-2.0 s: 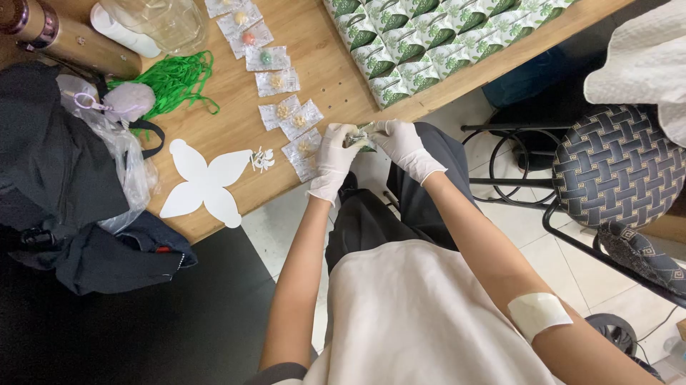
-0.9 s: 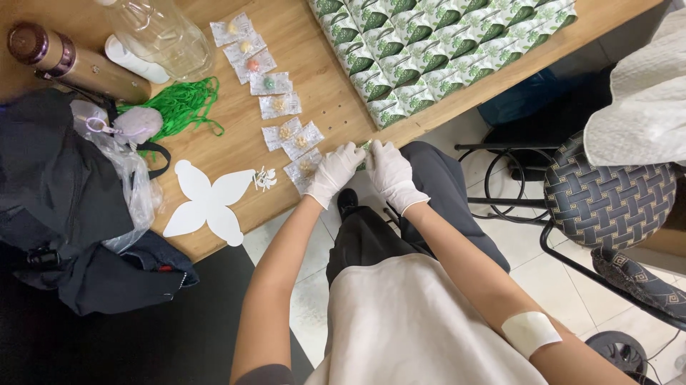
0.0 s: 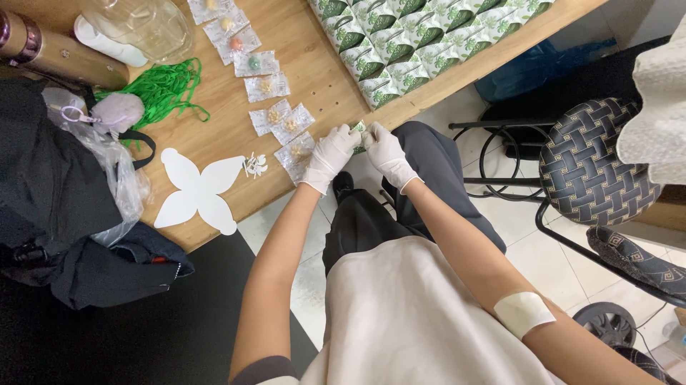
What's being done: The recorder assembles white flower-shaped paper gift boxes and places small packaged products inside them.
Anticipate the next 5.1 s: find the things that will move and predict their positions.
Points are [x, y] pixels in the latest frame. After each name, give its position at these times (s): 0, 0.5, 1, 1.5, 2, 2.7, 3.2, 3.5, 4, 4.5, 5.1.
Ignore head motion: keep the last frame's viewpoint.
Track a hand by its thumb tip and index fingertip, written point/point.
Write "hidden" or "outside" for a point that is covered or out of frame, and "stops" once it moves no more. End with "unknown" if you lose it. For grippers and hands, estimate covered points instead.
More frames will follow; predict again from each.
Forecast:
green leaf-patterned gift box: [359, 137] [358, 136] [354, 132] [351, 137] outside outside outside stops
white flower-shaped paper box template: [199, 190] [199, 190] [199, 190] [199, 190] [199, 190] [199, 190] [199, 190] [199, 190] [192, 156] [222, 22] outside
left hand: [354, 141]/[354, 138] [353, 138]/[353, 135] [364, 149]/[342, 122] [342, 155]/[346, 121] [279, 15]/outside outside [234, 80]/[219, 71] [205, 178]/[197, 206] [206, 193]/[213, 195] [230, 158]/[228, 156] [236, 23]/[248, 27]
right hand: [363, 132]/[368, 134] [364, 133]/[368, 133] [368, 127]/[380, 134] [442, 166]/[433, 173] [479, 168]/[466, 168] [469, 174]/[455, 176] [430, 115]/[419, 124] [403, 120]/[394, 126] [393, 134]/[383, 139] [329, 32]/[314, 15] [250, 3]/outside

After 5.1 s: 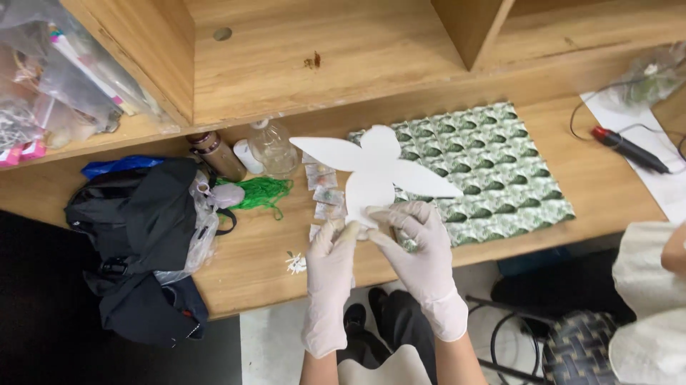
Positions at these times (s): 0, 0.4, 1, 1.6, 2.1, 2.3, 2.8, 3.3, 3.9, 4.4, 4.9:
white flower-shaped paper box template: [374, 171] [311, 203] [225, 261] [201, 325] [190, 261] [187, 263] [258, 229] [340, 280] [355, 342] [355, 329] [354, 338]
left hand: [354, 226]/[359, 229] [322, 245]/[323, 259] [219, 326]/[230, 330] [202, 383]/[216, 377] [182, 383]/[187, 377] [180, 381]/[186, 375] [254, 363]/[261, 359] outside [327, 328]/[324, 302] [332, 305]/[320, 293] [331, 307]/[317, 295]
right hand: [372, 230]/[377, 208] [337, 253]/[336, 241] [335, 239]/[335, 241] [323, 245]/[324, 244] [457, 278]/[444, 265] [453, 278]/[436, 264] [369, 256]/[360, 236] [375, 250]/[372, 239] [351, 295]/[354, 282] [341, 289]/[342, 278] [333, 298]/[332, 288]

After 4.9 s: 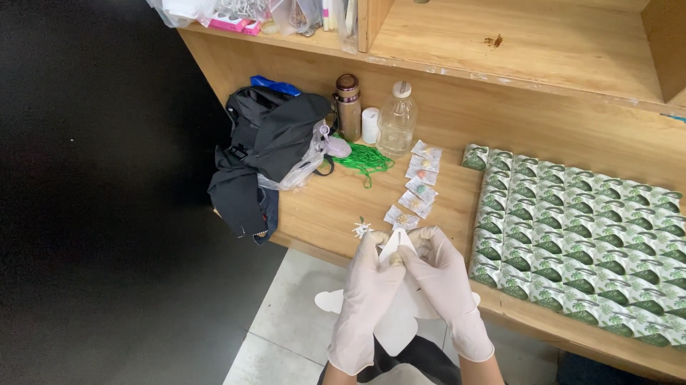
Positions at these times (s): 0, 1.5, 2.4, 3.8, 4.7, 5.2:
white flower-shaped paper box template: [399, 302] [389, 312] [374, 338] [299, 247] [389, 275] [394, 274]
left hand: [397, 260]/[390, 243] [383, 273]/[388, 265] [387, 286]/[386, 278] [254, 267]/[252, 267] [389, 229]/[389, 211] [390, 235]/[394, 216]
right hand: [405, 250]/[407, 243] [402, 256]/[394, 256] [407, 266]/[394, 266] [385, 235]/[380, 239] [401, 233]/[396, 223] [401, 234]/[402, 223]

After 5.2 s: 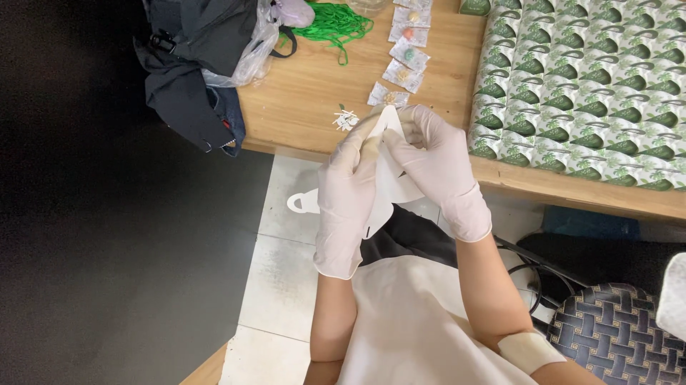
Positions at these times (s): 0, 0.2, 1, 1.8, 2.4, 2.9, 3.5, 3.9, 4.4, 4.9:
white flower-shaped paper box template: [384, 187] [384, 197] [383, 215] [374, 236] [373, 233] [372, 230] [315, 200] [270, 166] [279, 141] [355, 173]
left hand: [374, 142]/[377, 115] [374, 142]/[376, 121] [371, 161]/[374, 140] [368, 154]/[374, 145] [349, 151]/[351, 148] [335, 156]/[342, 152] [231, 162]/[242, 158] [185, 189]/[189, 179] [199, 184]/[198, 171] [260, 169]/[267, 158]
right hand: [388, 137]/[388, 120] [386, 138]/[387, 123] [394, 163]/[385, 147] [381, 177]/[377, 160] [370, 174]/[363, 162] [355, 178]/[348, 172] [360, 135]/[356, 138] [366, 134]/[353, 125] [376, 78]/[360, 82] [390, 109]/[387, 83]

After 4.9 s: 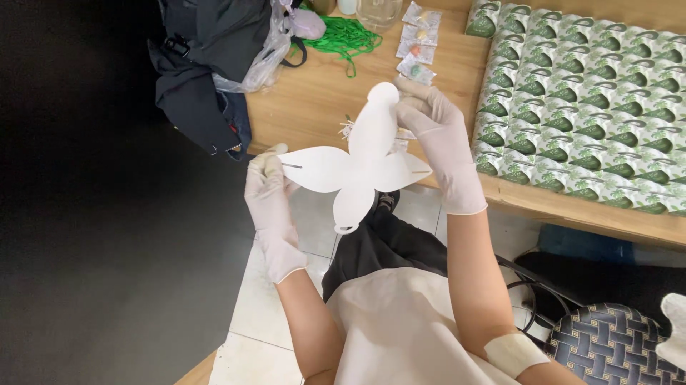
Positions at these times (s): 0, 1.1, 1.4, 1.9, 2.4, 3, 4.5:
white flower-shaped paper box template: [363, 169] [389, 185] [392, 184] [394, 194] [384, 222] [365, 224] [341, 114]
left hand: [273, 158]/[279, 148] [380, 151]/[375, 128] [376, 153]/[375, 132] [374, 160]/[376, 149] [384, 182]/[390, 176] [373, 184]/[345, 132] [318, 134]/[265, 120]
right hand: [401, 110]/[400, 86] [390, 135]/[397, 131] [388, 142]/[394, 134] [404, 145]/[396, 143] [397, 178]/[392, 172] [387, 178]/[387, 176] [382, 123]/[376, 109]

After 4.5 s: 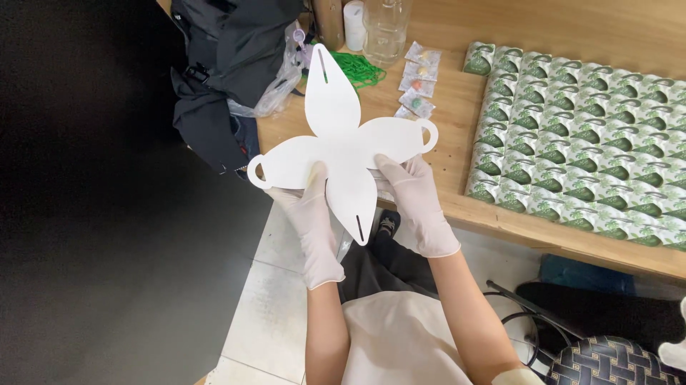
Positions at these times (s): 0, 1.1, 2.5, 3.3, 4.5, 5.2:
white flower-shaped paper box template: [343, 150] [351, 162] [384, 226] [357, 192] [389, 196] [408, 219]
left hand: [321, 168]/[273, 154] [265, 179]/[291, 155] [402, 197]/[401, 187] [337, 157]/[332, 150] [355, 167]/[264, 160] [415, 192]/[411, 174]
right hand: [381, 158]/[376, 145] [423, 142]/[391, 133] [406, 209]/[401, 157] [459, 149]/[435, 132] [440, 169]/[459, 126] [468, 177]/[423, 163]

